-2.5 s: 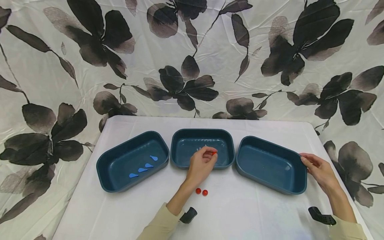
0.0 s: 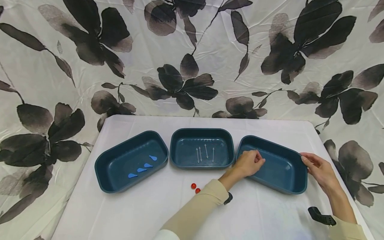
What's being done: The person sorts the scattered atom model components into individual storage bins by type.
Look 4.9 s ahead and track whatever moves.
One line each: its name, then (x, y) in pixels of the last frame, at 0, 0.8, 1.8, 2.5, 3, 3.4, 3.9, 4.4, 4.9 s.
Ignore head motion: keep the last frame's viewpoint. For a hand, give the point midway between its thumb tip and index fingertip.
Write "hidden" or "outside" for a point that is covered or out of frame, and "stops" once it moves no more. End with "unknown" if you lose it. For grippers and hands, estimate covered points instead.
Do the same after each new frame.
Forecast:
small red atom ball: (262, 160) hidden hidden (246, 167) stops

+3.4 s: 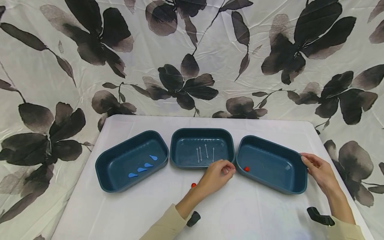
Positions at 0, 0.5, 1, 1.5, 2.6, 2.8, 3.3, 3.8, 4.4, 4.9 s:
small red atom ball: (193, 185) (193, 185) (193, 185) (193, 185) (199, 177) (204, 173) (216, 164) (231, 159) (248, 157) (258, 159)
left hand: (228, 170) (216, 174) (204, 176) (190, 180) (197, 176) (201, 174) (213, 166) (227, 159) (244, 158) (253, 159)

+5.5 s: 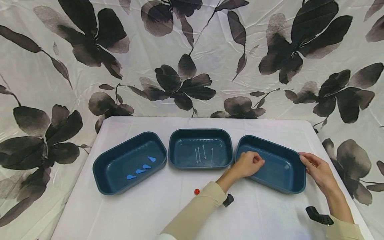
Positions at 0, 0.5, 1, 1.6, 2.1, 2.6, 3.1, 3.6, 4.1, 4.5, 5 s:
small red atom ball: (262, 161) hidden hidden hidden (254, 172) stops
left hand: (257, 162) (255, 170) (253, 170) (253, 166) (248, 160) (235, 163) (220, 167) (203, 173) (193, 181) (193, 187) (195, 188)

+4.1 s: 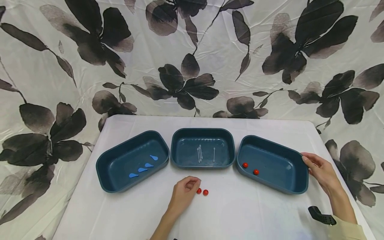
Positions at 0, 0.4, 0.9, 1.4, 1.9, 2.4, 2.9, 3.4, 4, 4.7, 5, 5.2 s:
small red atom ball: (199, 191) (199, 189) (199, 187) (205, 182) (213, 175) (222, 165) (233, 159) (244, 154) (257, 155) (265, 165) hidden hidden
left hand: (195, 180) (196, 186) (197, 187) (202, 181) (209, 172) (218, 162) (228, 155) (239, 152) (253, 153) (261, 166) (260, 171) (260, 174)

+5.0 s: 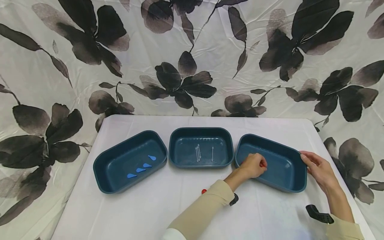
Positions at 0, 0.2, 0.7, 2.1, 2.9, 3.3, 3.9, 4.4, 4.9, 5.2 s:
left hand: (259, 167) (259, 171) (257, 171) (254, 160) (238, 163) (228, 166) (213, 173) (204, 182) (203, 189) (202, 189)

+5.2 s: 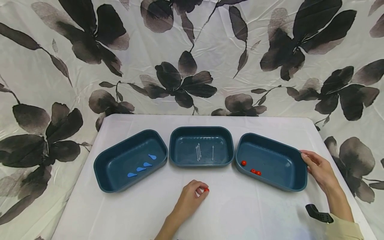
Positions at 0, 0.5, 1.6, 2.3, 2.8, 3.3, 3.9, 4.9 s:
small red atom ball: (206, 190) (209, 185) (224, 169) (236, 159) (247, 154) (250, 151) (255, 152) hidden
left hand: (203, 189) (206, 184) (220, 169) (231, 159) (242, 154) (245, 151) (250, 153) (251, 164)

